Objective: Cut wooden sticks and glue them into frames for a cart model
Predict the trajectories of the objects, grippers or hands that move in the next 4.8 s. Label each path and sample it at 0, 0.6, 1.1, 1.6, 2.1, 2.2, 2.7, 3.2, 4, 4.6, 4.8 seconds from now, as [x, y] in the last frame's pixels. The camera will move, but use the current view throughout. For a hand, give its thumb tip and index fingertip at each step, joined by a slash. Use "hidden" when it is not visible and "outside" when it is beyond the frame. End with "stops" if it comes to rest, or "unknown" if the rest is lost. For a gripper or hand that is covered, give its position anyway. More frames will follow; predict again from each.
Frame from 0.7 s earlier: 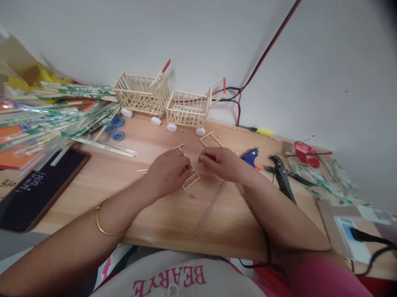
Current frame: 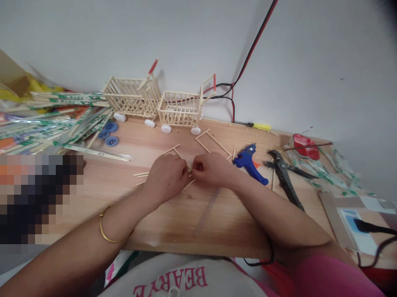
left hand: [186, 171]/[182, 176] [185, 170]/[181, 175] [184, 169]/[180, 176] [177, 159]/[174, 167] [176, 172]/[177, 174] [175, 172]/[176, 175] [173, 170]/[175, 175] [173, 170]/[175, 174] [174, 170]/[175, 174] [171, 170]/[173, 174] [171, 170]/[173, 173]
right hand: [195, 172]/[196, 173] [197, 171]/[196, 174] [199, 169]/[198, 173] [201, 153]/[202, 161] [195, 167]/[193, 170] [192, 171]/[191, 175] [187, 172]/[190, 175] [189, 174]/[189, 178] [197, 166]/[196, 169] [189, 173]/[192, 175] [190, 173]/[192, 174]

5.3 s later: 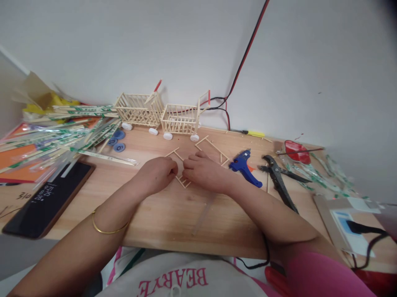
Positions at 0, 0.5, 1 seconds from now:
short wooden stick: [184, 179] [210, 143] [199, 149]
left hand: [172, 173]/[175, 175] [172, 169]/[174, 174] [188, 161]/[185, 160]
right hand: [188, 178]/[189, 179] [212, 145]/[211, 145] [206, 155]/[213, 150]

